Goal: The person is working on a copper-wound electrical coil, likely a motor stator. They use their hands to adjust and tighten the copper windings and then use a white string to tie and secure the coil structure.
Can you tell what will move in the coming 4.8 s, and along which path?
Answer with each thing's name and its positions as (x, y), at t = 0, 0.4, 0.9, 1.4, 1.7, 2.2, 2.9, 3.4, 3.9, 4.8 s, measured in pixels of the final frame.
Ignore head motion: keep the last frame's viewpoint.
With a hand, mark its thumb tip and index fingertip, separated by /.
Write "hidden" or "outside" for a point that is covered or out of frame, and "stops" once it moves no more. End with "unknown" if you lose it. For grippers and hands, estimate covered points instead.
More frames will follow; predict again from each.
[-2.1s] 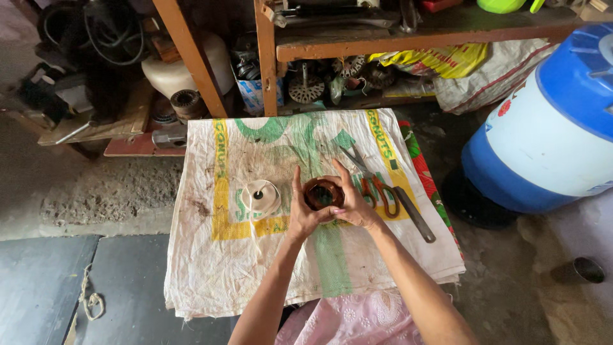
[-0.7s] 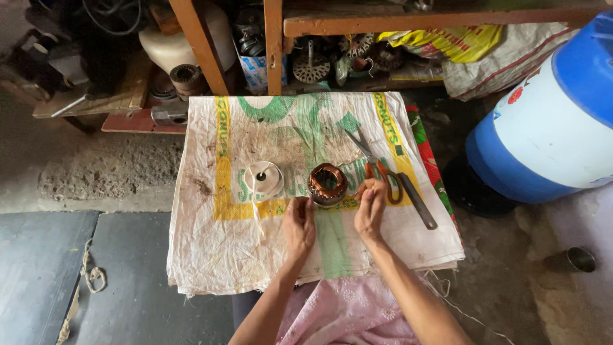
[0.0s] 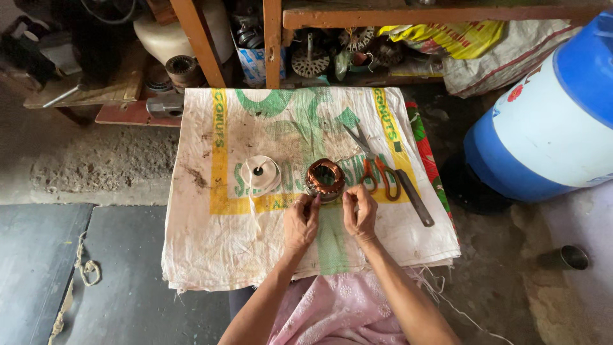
piece of white string: (330, 199) (337, 199) (336, 200) (344, 198) (343, 200) (344, 203) (343, 207) (345, 202) (344, 198) (343, 197)
left hand: (319, 197)/(312, 207) (324, 201)/(325, 203) (330, 195)/(331, 201) (333, 196)/(336, 195) (332, 196)/(332, 201) (336, 203)/(338, 199) (333, 200)/(334, 203) (341, 204)/(342, 198) stops
right hand: (346, 193)/(349, 195) (348, 199)/(350, 204) (344, 205)/(346, 207) (359, 196)/(354, 201) (358, 199)/(353, 205) (351, 204)/(349, 206) (354, 208)/(351, 209) (351, 198)/(348, 198) stops

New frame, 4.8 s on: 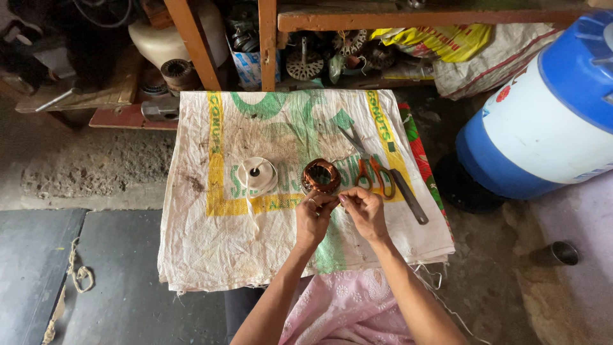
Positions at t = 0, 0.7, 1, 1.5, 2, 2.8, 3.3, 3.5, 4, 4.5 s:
piece of white string: (339, 197) (340, 196) (338, 196) (338, 197) (339, 197) (339, 214) (340, 212) (337, 211) (341, 206) (343, 208)
left hand: (335, 202)/(335, 198) (336, 203)/(336, 198) (336, 204)/(336, 198) (335, 204)/(335, 199) (335, 201)/(335, 199) (337, 209)/(334, 212) stops
right hand: (342, 198)/(341, 199) (343, 199)/(345, 186) (341, 200)/(343, 186) (342, 200)/(344, 186) (343, 198)/(346, 198) (342, 225)/(342, 219) (338, 228)/(343, 222) (345, 220)/(346, 219) (345, 210)/(348, 208) (348, 211)/(350, 211)

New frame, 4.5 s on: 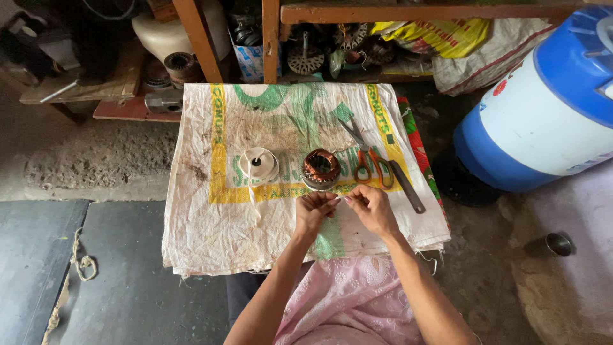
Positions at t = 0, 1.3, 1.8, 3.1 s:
piece of white string: (343, 198) (338, 194) (333, 195) (330, 195)
right hand: (348, 200)/(350, 201) (343, 196)/(343, 194) (339, 196)/(338, 194) (329, 188)/(330, 190)

